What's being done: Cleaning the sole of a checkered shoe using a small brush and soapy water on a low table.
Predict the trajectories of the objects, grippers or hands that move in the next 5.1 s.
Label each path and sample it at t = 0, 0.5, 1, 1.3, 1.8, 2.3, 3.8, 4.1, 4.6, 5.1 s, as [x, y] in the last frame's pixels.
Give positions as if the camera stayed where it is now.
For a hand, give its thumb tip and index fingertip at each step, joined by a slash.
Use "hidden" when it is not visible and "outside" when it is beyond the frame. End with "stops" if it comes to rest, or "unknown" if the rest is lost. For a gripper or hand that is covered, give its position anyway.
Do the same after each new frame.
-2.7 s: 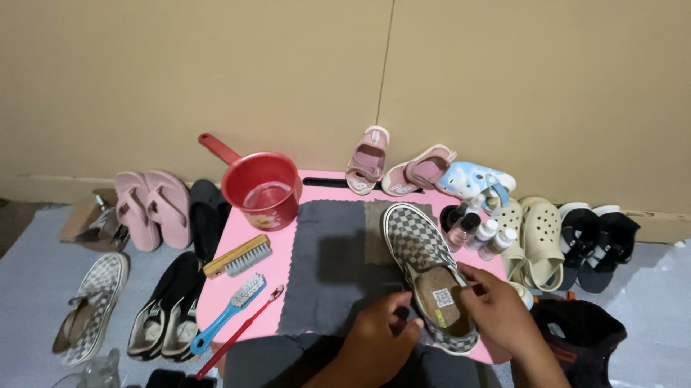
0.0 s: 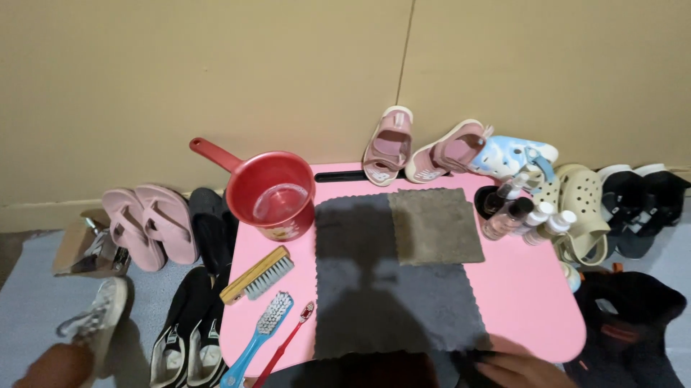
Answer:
checkered slip-on shoe: hidden outside [404, 327] [467, 288] [430, 282] [415, 280] stops
blue scrub brush: [259, 336] [259, 336] [259, 336] [259, 336] [259, 336] [260, 335] [266, 311] [266, 309] [271, 310] [253, 202]

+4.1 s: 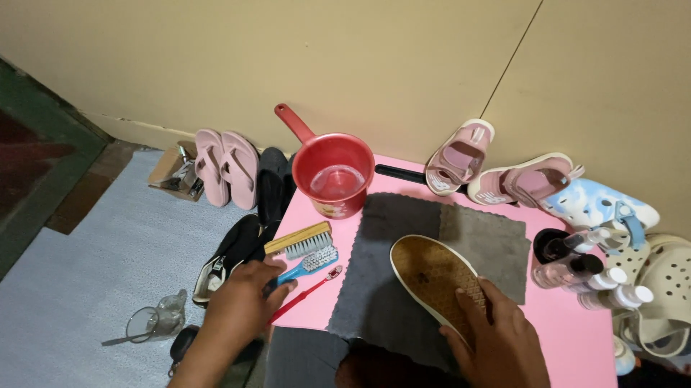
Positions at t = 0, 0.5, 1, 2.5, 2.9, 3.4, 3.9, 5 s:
blue scrub brush: [300, 269] [304, 272] [316, 173] [299, 190] [311, 220] [366, 268] [391, 271] [414, 260]
left hand: [290, 289]/[281, 268] [290, 280]/[289, 271] [300, 177]/[306, 177] [283, 214]/[297, 189] [301, 241]/[306, 206] [358, 282]/[369, 258] [383, 296]/[389, 258] [404, 293]/[413, 260]
right hand: [445, 331]/[462, 291] [446, 331]/[463, 291] [445, 332]/[464, 291] [444, 331]/[462, 293] [443, 331]/[463, 293] [438, 334]/[466, 286] [438, 334]/[472, 291] [442, 322]/[477, 288]

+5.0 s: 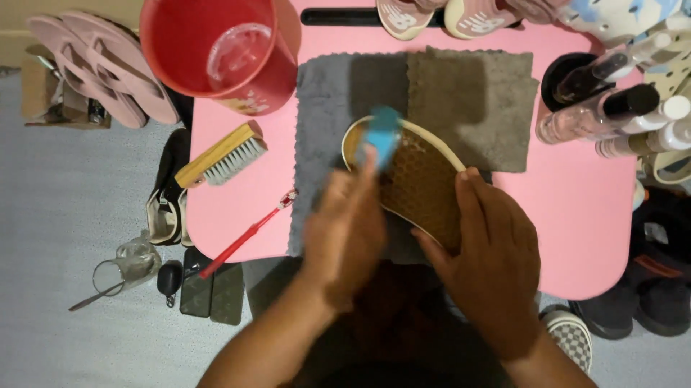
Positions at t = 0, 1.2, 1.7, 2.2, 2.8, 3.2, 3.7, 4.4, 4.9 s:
blue scrub brush: [373, 154] [368, 162] [369, 157] [364, 161] [332, 154] [360, 165] [387, 173] [371, 152] [398, 178]
left hand: [367, 201]/[370, 156] [353, 204]/[357, 154] [368, 203]/[380, 155] [363, 208]/[368, 163] [336, 193]/[340, 150] [355, 206]/[360, 156] [376, 194]/[375, 181] [369, 206]/[382, 151] [390, 221]/[400, 171]

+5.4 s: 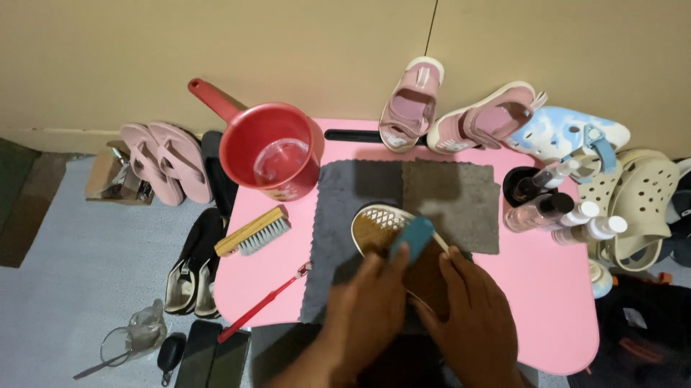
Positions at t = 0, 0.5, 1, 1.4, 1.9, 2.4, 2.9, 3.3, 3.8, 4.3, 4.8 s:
blue scrub brush: [403, 251] [373, 238] [400, 252] [374, 239] [366, 236] [381, 235] [368, 231] [239, 154] [267, 154] [230, 170] [326, 264]
left hand: [392, 276]/[402, 242] [373, 273]/[382, 236] [389, 282]/[397, 244] [369, 272]/[382, 235] [355, 270]/[359, 227] [377, 244]/[373, 259] [355, 272]/[371, 229] [235, 170]/[237, 158] [251, 160]/[252, 165] [222, 198]/[226, 176] [313, 292]/[321, 250]

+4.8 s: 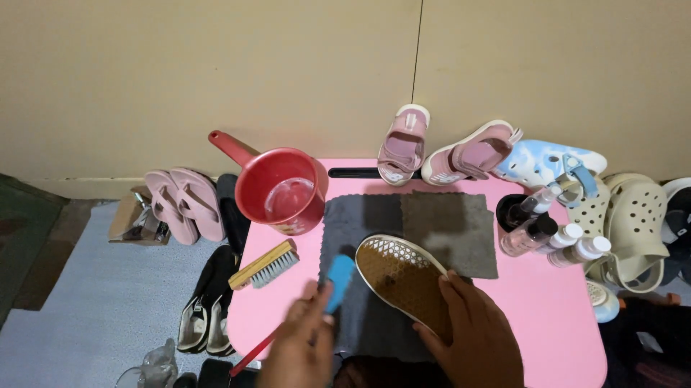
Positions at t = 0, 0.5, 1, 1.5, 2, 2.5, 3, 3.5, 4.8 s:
blue scrub brush: [333, 293] [359, 294] [358, 294] [353, 275] [353, 292] [351, 282] [350, 264] [353, 259] [357, 292]
left hand: [321, 321]/[328, 280] [360, 323]/[357, 284] [359, 325]/[357, 287] [354, 311]/[354, 274] [353, 320]/[349, 282] [352, 310]/[350, 275] [351, 295]/[350, 262] [350, 290]/[351, 256] [359, 323]/[356, 287]
right hand: [419, 329]/[444, 277] [419, 326]/[444, 276] [421, 325]/[444, 276] [421, 320]/[443, 278] [403, 313]/[439, 267] [402, 306]/[440, 261] stops

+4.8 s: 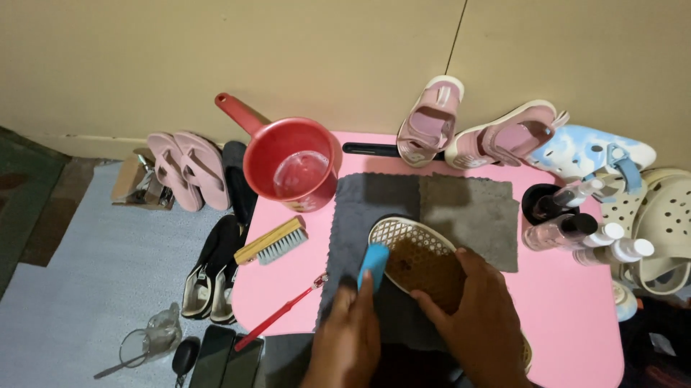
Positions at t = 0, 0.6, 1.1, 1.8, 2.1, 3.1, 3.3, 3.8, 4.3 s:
blue scrub brush: [368, 276] [378, 266] [380, 259] [387, 310] [385, 298] [371, 252] [386, 262] [392, 265] [379, 240]
left hand: [369, 307]/[368, 270] [381, 303]/[378, 267] [383, 297]/[380, 259] [379, 337]/[379, 299] [383, 337]/[382, 300] [375, 253]/[365, 298] [380, 296]/[382, 256] [387, 281]/[382, 268] [374, 272]/[381, 237]

